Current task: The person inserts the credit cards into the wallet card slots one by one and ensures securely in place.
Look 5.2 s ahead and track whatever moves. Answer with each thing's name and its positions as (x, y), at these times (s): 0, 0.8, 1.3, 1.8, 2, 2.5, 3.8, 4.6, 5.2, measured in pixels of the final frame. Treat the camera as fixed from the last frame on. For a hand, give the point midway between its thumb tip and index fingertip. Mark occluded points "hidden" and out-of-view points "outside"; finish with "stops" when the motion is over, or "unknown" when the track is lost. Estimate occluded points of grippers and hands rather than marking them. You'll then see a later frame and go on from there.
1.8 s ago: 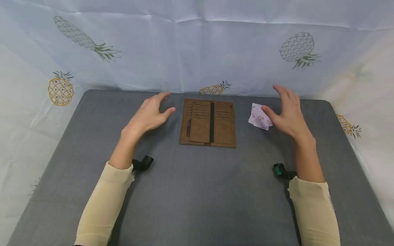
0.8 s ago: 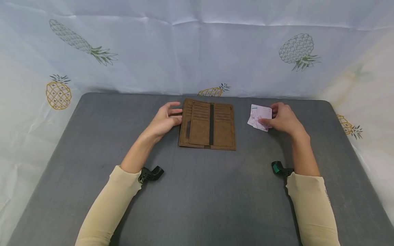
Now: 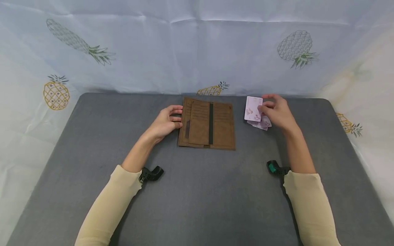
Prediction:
pink floral card: (253, 109) (231, 106) (227, 107) (223, 110) (224, 111) (223, 114) (222, 122) stops
right hand: (262, 101) (239, 99) (234, 100) (230, 103) (231, 104) (229, 110) (229, 122) (262, 109) (265, 112)

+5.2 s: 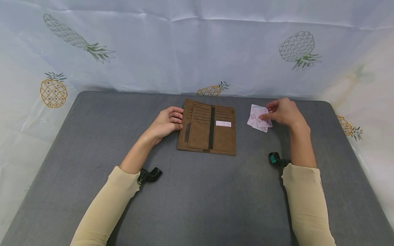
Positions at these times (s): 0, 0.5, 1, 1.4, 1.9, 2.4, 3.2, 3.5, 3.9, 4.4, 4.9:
pink floral card: (263, 117) (263, 117) (265, 115) (269, 114) (269, 111) (255, 105) (215, 112) (211, 112) (209, 114) (208, 117) (206, 124)
right hand: (265, 113) (265, 113) (269, 109) (272, 107) (274, 102) (260, 95) (224, 104) (219, 105) (217, 107) (214, 112) (211, 123)

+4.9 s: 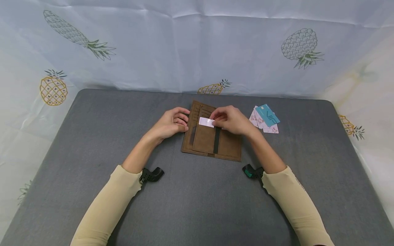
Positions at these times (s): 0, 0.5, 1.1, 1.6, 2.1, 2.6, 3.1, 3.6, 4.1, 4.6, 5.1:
teal VIP card: (268, 115) (268, 115) (268, 115) (268, 115) (269, 113) (252, 106) (235, 110) (230, 113) (231, 114) (231, 119) (230, 122)
right hand: (212, 122) (213, 124) (250, 102) (267, 107) (269, 103) (256, 95) (240, 100) (236, 103) (237, 107) (236, 116) (236, 121)

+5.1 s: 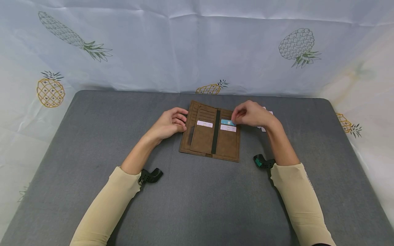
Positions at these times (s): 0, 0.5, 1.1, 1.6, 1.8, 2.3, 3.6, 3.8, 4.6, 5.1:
pink floral card: (260, 118) (260, 118) (260, 118) (260, 118) (262, 117) (263, 115) (220, 108) (217, 108) (211, 109) (211, 112)
right hand: (234, 121) (234, 121) (259, 107) (265, 108) (264, 110) (266, 111) (229, 99) (226, 101) (220, 104) (219, 109)

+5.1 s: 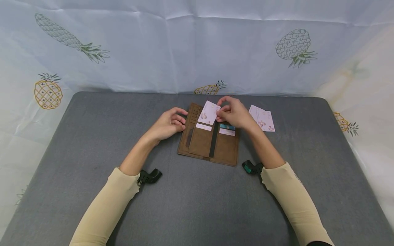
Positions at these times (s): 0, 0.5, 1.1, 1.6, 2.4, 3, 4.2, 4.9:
pink floral card: (209, 113) (208, 116) (210, 116) (207, 120) (206, 124) stops
pink floral card: (266, 122) (266, 122) (266, 122) (266, 122) (266, 122) (266, 122) (267, 120) (261, 112)
right hand: (217, 109) (216, 114) (216, 114) (214, 121) (212, 125) (229, 113) (271, 116) (269, 105)

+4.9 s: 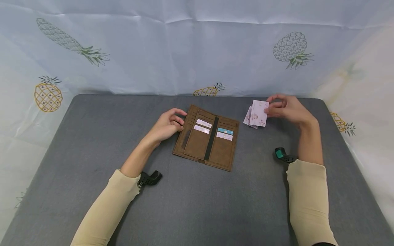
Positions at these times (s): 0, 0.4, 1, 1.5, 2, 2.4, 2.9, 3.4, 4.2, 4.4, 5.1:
pink floral card: (259, 113) (244, 110) (229, 116) (229, 118) (227, 123) stops
pink floral card: (248, 118) (248, 118) (248, 118) (248, 118) (248, 118) (248, 118) (248, 118) (248, 118) (252, 115) (252, 115) (247, 110)
right hand: (267, 106) (252, 101) (234, 108) (235, 113) (234, 122) (234, 124) (236, 117) (259, 106) (254, 112) (255, 113) (251, 102)

